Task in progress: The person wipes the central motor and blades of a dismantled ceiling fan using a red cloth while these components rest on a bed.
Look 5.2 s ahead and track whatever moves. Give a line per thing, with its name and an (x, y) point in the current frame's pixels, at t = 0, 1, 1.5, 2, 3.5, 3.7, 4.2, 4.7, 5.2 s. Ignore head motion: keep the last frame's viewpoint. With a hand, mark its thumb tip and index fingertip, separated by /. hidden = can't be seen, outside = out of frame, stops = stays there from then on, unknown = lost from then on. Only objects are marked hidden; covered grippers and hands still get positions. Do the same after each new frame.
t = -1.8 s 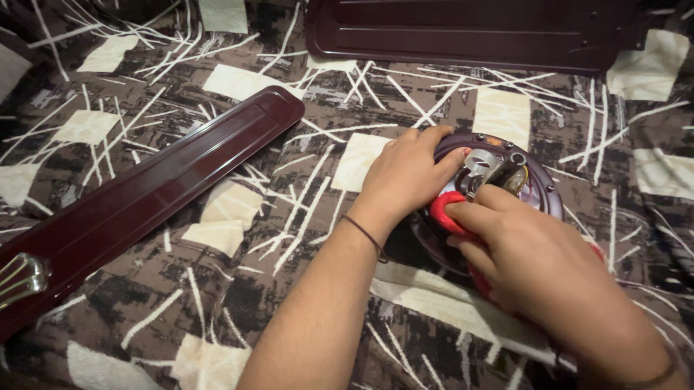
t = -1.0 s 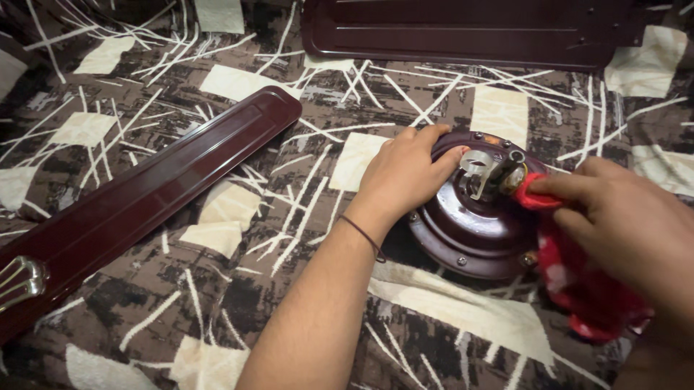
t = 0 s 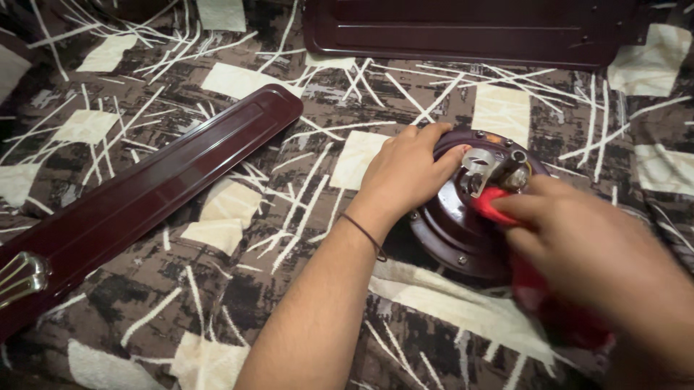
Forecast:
red patterned cloth: (534, 276) (532, 276) (553, 276) (558, 272) (552, 268) (547, 268) (531, 264) (481, 255) (555, 270)
round maroon fan motor: (483, 204) (482, 203) (482, 202) (481, 203) (471, 206) (468, 198) (468, 192) stops
left hand: (460, 147)/(444, 123) (461, 148)/(445, 127) (463, 146)/(446, 124) (464, 147)/(445, 125) (467, 143)/(448, 123) (458, 140)/(433, 116) (455, 119)/(438, 100) (463, 126)/(452, 112) (465, 130)/(453, 114)
right hand: (512, 229)/(499, 205) (510, 223)/(501, 202) (543, 224)/(519, 196) (534, 189)/(526, 164) (528, 222)/(512, 202) (534, 229)/(509, 201) (505, 232)/(510, 221) (480, 251)/(486, 249) (530, 219)/(534, 200)

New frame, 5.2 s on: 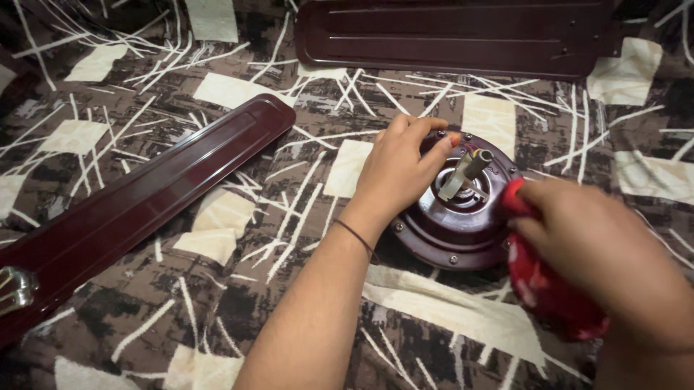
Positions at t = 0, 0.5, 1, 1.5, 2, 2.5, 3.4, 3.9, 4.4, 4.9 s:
red patterned cloth: (542, 276) (558, 239) (531, 231) (374, 177) (333, 207) (324, 218) (396, 265) (375, 232) (370, 236) (320, 212)
left hand: (453, 141)/(442, 125) (443, 114)/(446, 105) (528, 207)/(538, 161) (316, 64)/(373, 60) (435, 163)/(454, 140) (423, 199)/(421, 199) (424, 216)/(448, 213) (389, 185)/(408, 171) (400, 165)/(414, 150) (426, 176)/(436, 157)
right hand: (517, 226)/(521, 208) (547, 182)/(553, 174) (569, 177)/(552, 159) (517, 192)/(519, 181) (504, 153)/(515, 119) (467, 179)/(458, 151) (475, 170)/(458, 155) (468, 175)/(456, 155) (462, 180)/(455, 154) (463, 178)/(455, 154)

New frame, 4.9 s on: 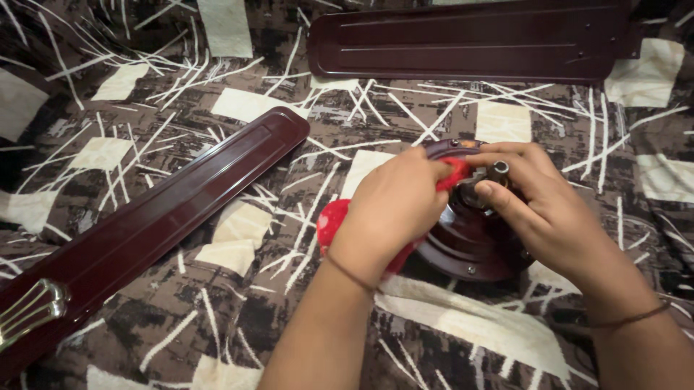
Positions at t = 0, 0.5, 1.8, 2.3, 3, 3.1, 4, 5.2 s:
red patterned cloth: (336, 222) (423, 278) (572, 214) (596, 230) (550, 266) (550, 265) (528, 316) (567, 259)
round maroon fan motor: (471, 209) (467, 211) (504, 199) (504, 199) (478, 209) stops
left hand: (442, 185)/(451, 165) (478, 258)/(463, 253) (591, 245)/(555, 103) (482, 129)/(464, 59) (460, 135)/(434, 100) (459, 136)/(434, 103) (449, 127)/(450, 125) (458, 136)/(460, 133)
right hand: (480, 187)/(471, 162) (506, 174)/(479, 169) (640, 148)/(606, 134) (597, 141)/(582, 127) (513, 190)/(506, 173) (503, 196)/(498, 186) (480, 274)/(465, 262) (530, 188)/(532, 171)

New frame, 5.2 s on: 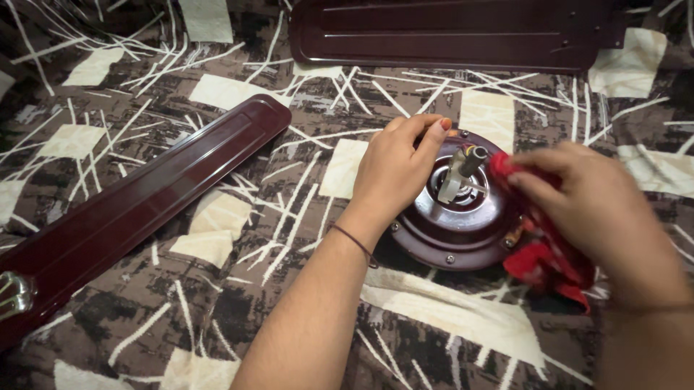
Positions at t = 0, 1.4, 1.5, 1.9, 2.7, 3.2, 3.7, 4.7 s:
red patterned cloth: (548, 249) (536, 240) (529, 260) (533, 248) (536, 242) (535, 247) (527, 259) (517, 259)
round maroon fan motor: (455, 200) (451, 201) (452, 200) (454, 201) (451, 202) (449, 204) (443, 215) (434, 197)
left hand: (440, 124)/(443, 122) (448, 129)/(444, 123) (449, 129)/(441, 123) (448, 135)/(438, 125) (452, 135)/(441, 123) (413, 135)/(406, 132) (440, 144)/(419, 138) (397, 128)/(398, 125)
right hand: (512, 178)/(515, 160) (497, 172)/(509, 156) (496, 200)/(499, 200) (502, 187)/(516, 172) (497, 168)/(516, 157) (499, 180)/(522, 171) (497, 200)/(512, 193) (468, 206)/(481, 190)

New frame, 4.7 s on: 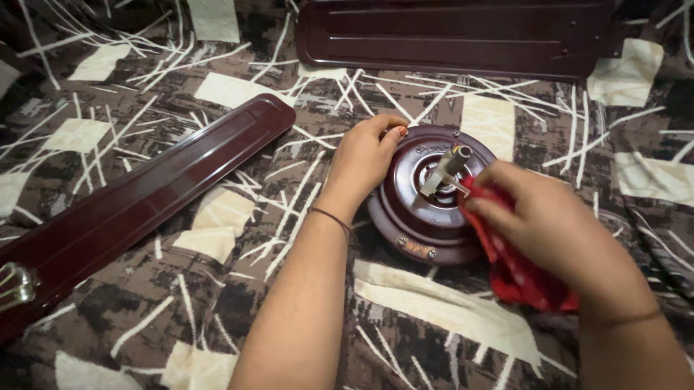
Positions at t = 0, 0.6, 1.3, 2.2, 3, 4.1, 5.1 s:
red patterned cloth: (515, 258) (530, 247) (515, 271) (517, 265) (504, 267) (522, 260) (512, 262)
round maroon fan motor: (436, 195) (446, 210) (437, 210) (436, 211) (427, 187) (446, 212) (435, 194)
left hand: (400, 128)/(401, 125) (407, 139)/(382, 154) (408, 137)/(397, 150) (425, 138)/(414, 146) (397, 122)/(400, 133) (418, 139)/(409, 148) (392, 130)/(379, 144)
right hand: (468, 205)/(481, 190) (489, 176)/(505, 171) (477, 217)/(494, 205) (481, 209)/(501, 201) (459, 214)/(482, 205) (489, 201)/(506, 191) (469, 200)/(490, 197)

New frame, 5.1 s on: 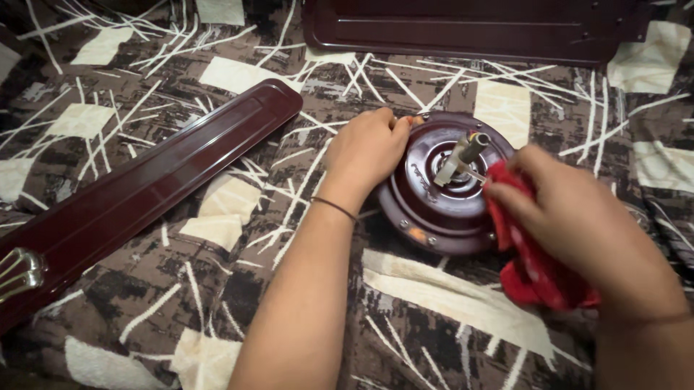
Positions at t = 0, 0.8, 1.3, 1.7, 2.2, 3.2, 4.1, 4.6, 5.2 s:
red patterned cloth: (531, 255) (539, 250) (528, 271) (530, 266) (516, 271) (547, 254) (553, 246) (563, 254) (562, 252)
round maroon fan motor: (449, 183) (456, 192) (456, 194) (455, 195) (453, 194) (454, 194) (455, 194) stops
left hand: (405, 116)/(391, 130) (403, 132)/(394, 146) (405, 133)/(394, 144) (406, 133)/(396, 142) (405, 133)/(397, 138) (404, 133)/(395, 141) stops
right hand: (487, 189)/(509, 186) (508, 179)/(534, 173) (498, 210)/(525, 216) (499, 202)/(523, 203) (481, 218)/(500, 218) (532, 191)/(539, 201) (533, 185)/(539, 177) (542, 193)/(542, 188) (543, 185)/(542, 176)

